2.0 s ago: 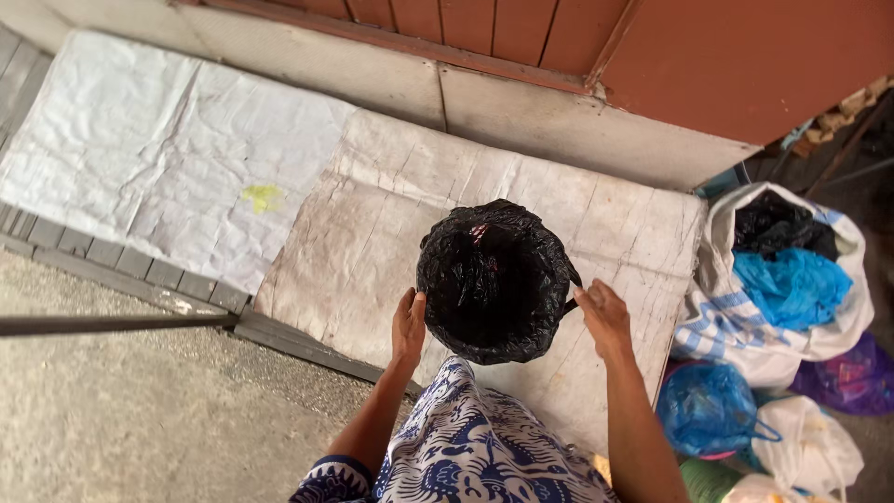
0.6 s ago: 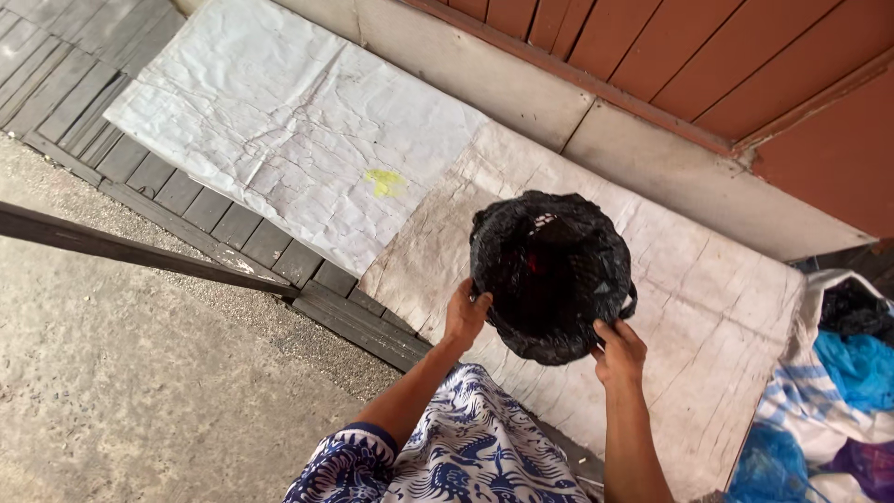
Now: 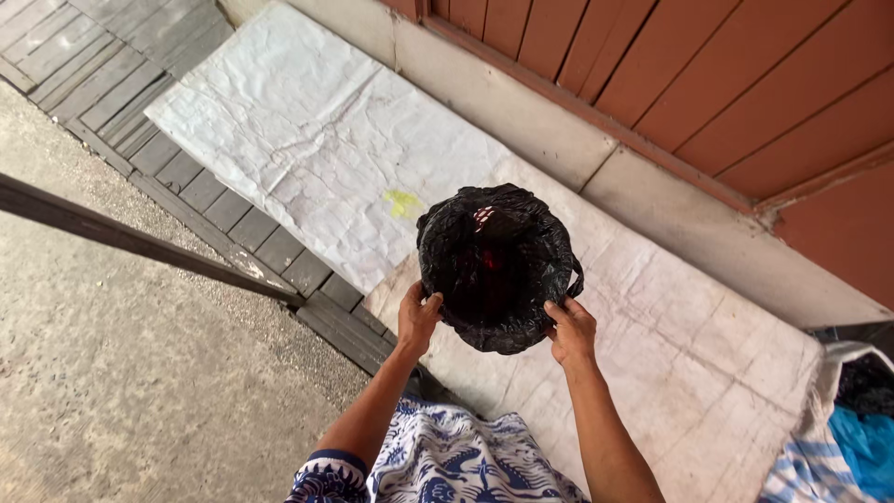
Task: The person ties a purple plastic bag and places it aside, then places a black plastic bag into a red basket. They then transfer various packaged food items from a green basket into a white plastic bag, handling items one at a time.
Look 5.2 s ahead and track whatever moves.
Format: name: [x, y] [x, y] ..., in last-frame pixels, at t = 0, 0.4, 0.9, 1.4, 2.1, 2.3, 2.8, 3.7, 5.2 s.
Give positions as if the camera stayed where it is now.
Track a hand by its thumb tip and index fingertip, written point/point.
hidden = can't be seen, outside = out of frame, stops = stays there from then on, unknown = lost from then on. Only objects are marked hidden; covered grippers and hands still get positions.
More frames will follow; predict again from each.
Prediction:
red basket lined with black bag: [497, 268] [458, 164] [418, 70] [412, 50] [444, 23] [444, 23] [444, 23] hidden hidden
left hand: [439, 289]/[436, 277] [408, 190]/[405, 184] [376, 105]/[376, 102] [374, 83]/[374, 84] [383, 110]/[390, 120] [434, 147]/[440, 159] [501, 234]/[496, 240] [529, 472]/[524, 466] outside
right hand: [548, 301]/[552, 291] [507, 206]/[513, 198] [463, 124]/[468, 121] [455, 103]/[461, 100] [480, 157]/[483, 165] [504, 198]/[503, 205] [551, 329]/[548, 324] outside outside

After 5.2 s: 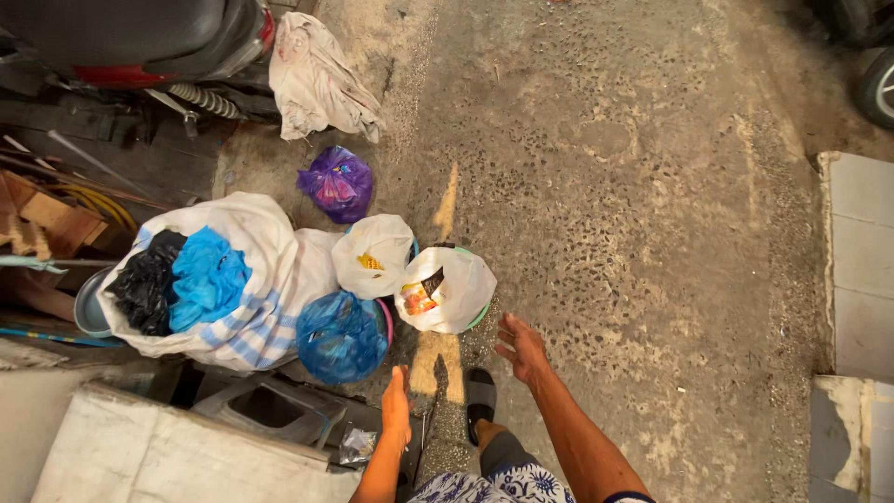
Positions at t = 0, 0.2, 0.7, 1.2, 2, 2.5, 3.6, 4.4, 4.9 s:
green plastic basket: [458, 299] [458, 299] [464, 293] [462, 298] [466, 304] [455, 324] [419, 324] [352, 397] [328, 437]
white plastic bag with packets: [444, 289] [444, 289] [456, 283] [458, 287] [464, 289] [452, 310] [402, 332] [299, 455] outside
left hand: [396, 366]/[405, 362] [417, 325]/[424, 327] [409, 304]/[411, 314] [418, 294]/[427, 307] [431, 296]/[429, 299] [413, 309]/[412, 309] [359, 333]/[345, 328] [255, 498]/[237, 496] outside
right hand: [510, 317]/[505, 314] [518, 277]/[514, 279] [496, 256]/[498, 259] [488, 255]/[496, 259] [494, 254]/[496, 260] [490, 273]/[483, 280] [445, 285]/[453, 285] [317, 401]/[340, 385] [269, 449]/[299, 421]

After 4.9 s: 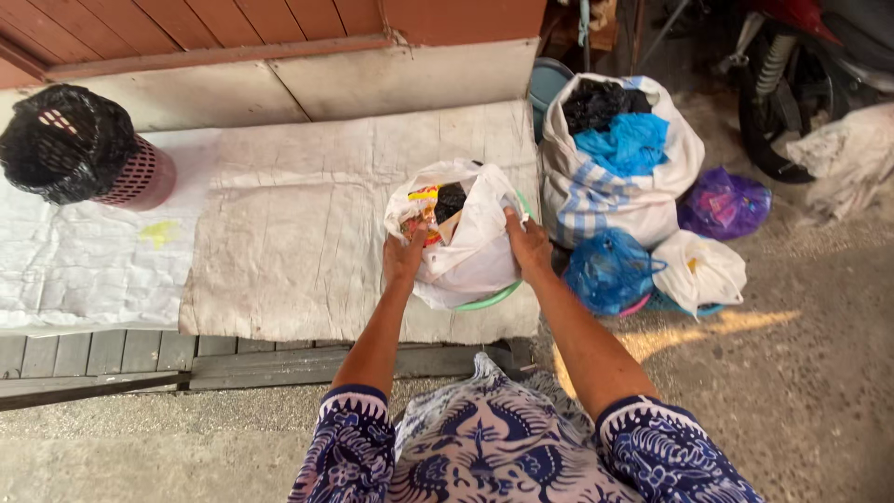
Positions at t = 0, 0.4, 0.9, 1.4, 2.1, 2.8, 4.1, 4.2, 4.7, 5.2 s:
green plastic basket: [469, 249] [463, 232] [450, 217] stops
white plastic bag with packets: [454, 232] [447, 221] [436, 203] [420, 193] [411, 195] [337, 168] [317, 228] [316, 226] [299, 221] [325, 233]
left hand: [425, 228]/[406, 226] [420, 219]/[400, 220] [405, 201]/[387, 195] [376, 180]/[374, 172] [360, 180]/[365, 180] [257, 148]/[266, 142] [278, 246]/[281, 246] [274, 243]/[274, 243] [283, 213]/[267, 186] [290, 215]/[297, 220]
right hand: [508, 213]/[515, 225] [500, 202]/[512, 208] [487, 185]/[502, 188] [476, 183]/[488, 182] [488, 164]/[486, 168] [427, 74]/[415, 75] [371, 207]/[373, 211] [372, 209]/[375, 214] [320, 229]/[361, 215] [371, 228]/[368, 229]

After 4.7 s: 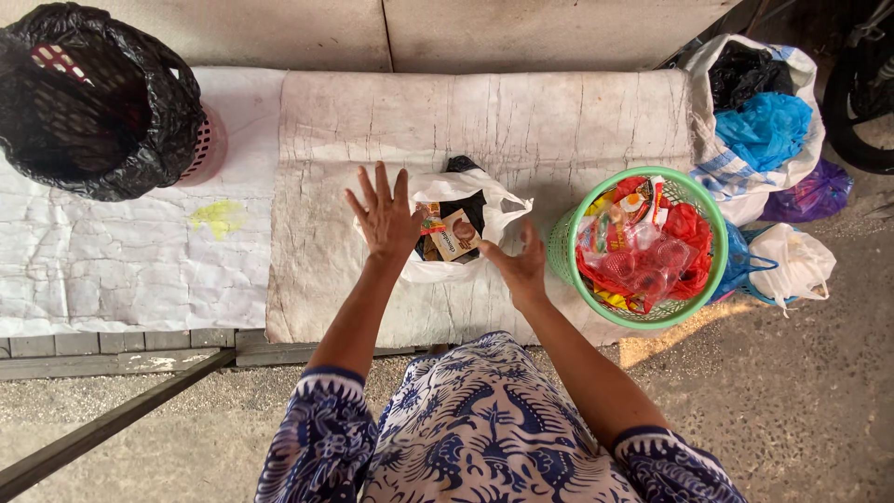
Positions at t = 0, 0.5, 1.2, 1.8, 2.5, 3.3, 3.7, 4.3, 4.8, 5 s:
white plastic bag with packets: [447, 226] [457, 229] [481, 254] [474, 237] [481, 252] [490, 219] [503, 215] [504, 214] [520, 202] [517, 221]
left hand: [421, 210]/[400, 170] [408, 200]/[412, 204] [427, 182]/[422, 182] [472, 229]/[435, 222] [468, 257]/[439, 217] [433, 218]/[424, 191] [466, 219]/[474, 213] [457, 223]/[469, 174] [501, 213]/[494, 181] [560, 232]/[554, 209]
right hand: [484, 245]/[527, 222] [523, 231]/[515, 229] [553, 246]/[535, 242] [497, 242]/[512, 218] [522, 236]/[516, 233] [542, 252]/[549, 246] [513, 237]/[516, 226] [500, 259]/[523, 205] [545, 247]/[563, 222] [610, 252]/[624, 234]

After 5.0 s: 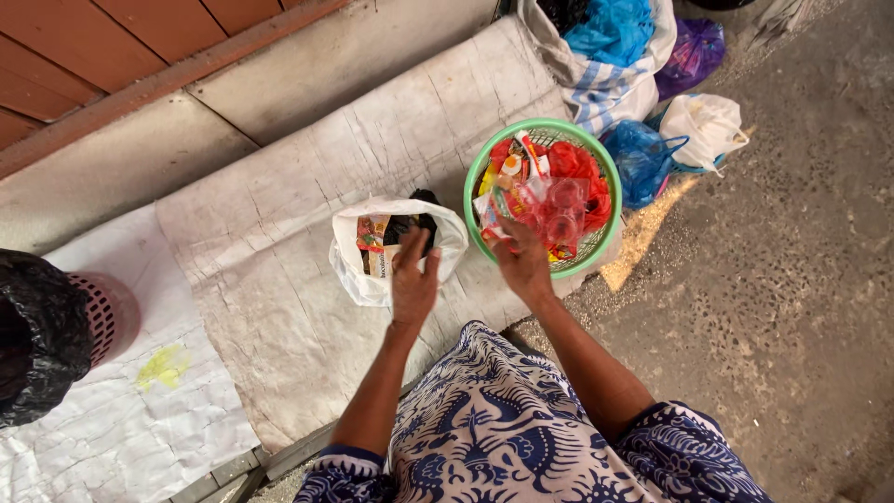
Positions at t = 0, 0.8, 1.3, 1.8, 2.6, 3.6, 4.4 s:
white plastic bag with packets: [395, 250] [395, 250] [395, 250] [395, 250] [367, 278] [375, 271] [371, 282]
clear plastic tray: [548, 210] [534, 220] [534, 223] [546, 215] [407, 277] [377, 280] [377, 280]
left hand: [438, 250]/[425, 230] [485, 207]/[483, 215] [479, 202]/[477, 212] [491, 199]/[481, 197] [356, 310]/[348, 295] [348, 325]/[335, 298] [336, 338]/[312, 321]
right hand: [494, 242]/[499, 218] [579, 211]/[585, 194] [581, 212]/[584, 187] [601, 195]/[600, 174] [436, 266]/[435, 233] [414, 310]/[406, 265] [427, 282]/[423, 281]

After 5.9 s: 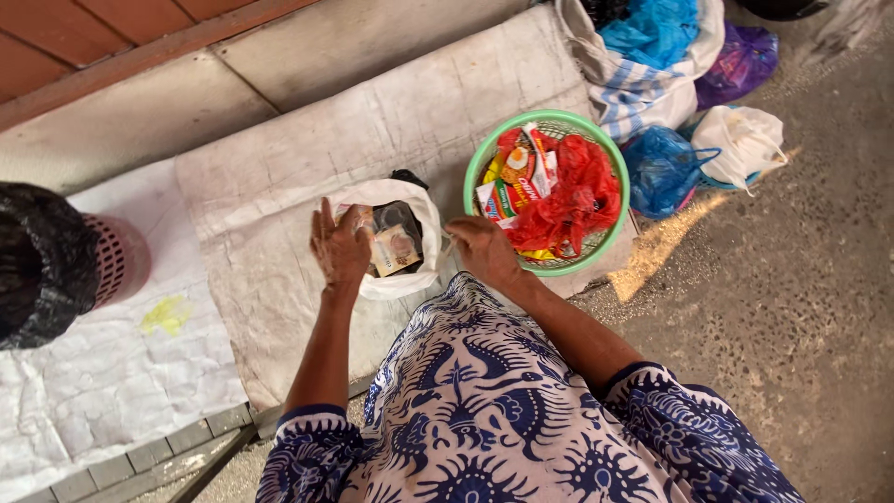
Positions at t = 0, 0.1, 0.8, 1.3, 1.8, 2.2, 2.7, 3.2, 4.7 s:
white plastic bag with packets: [384, 238] [384, 238] [384, 238] [384, 238] [384, 238] [384, 238] [385, 244] [377, 236] [412, 231]
instant noodle packet: [518, 175] [518, 175] [520, 176] [516, 175] [528, 165] [492, 170] [407, 219] [375, 250] [399, 244]
left hand: [362, 234]/[354, 209] [399, 221]/[391, 201] [502, 182]/[490, 167] [499, 188]/[482, 173] [503, 171]/[501, 163] [423, 180]/[417, 170] [360, 270]/[357, 250] [346, 279]/[336, 254] [368, 227]/[366, 197]
right hand: [458, 238]/[451, 229] [489, 221]/[483, 210] [568, 171]/[570, 155] [548, 178]/[553, 162] [563, 158]/[564, 156] [530, 162]/[526, 159] [432, 209]/[430, 206] [393, 240]/[393, 234] [439, 233]/[455, 215]

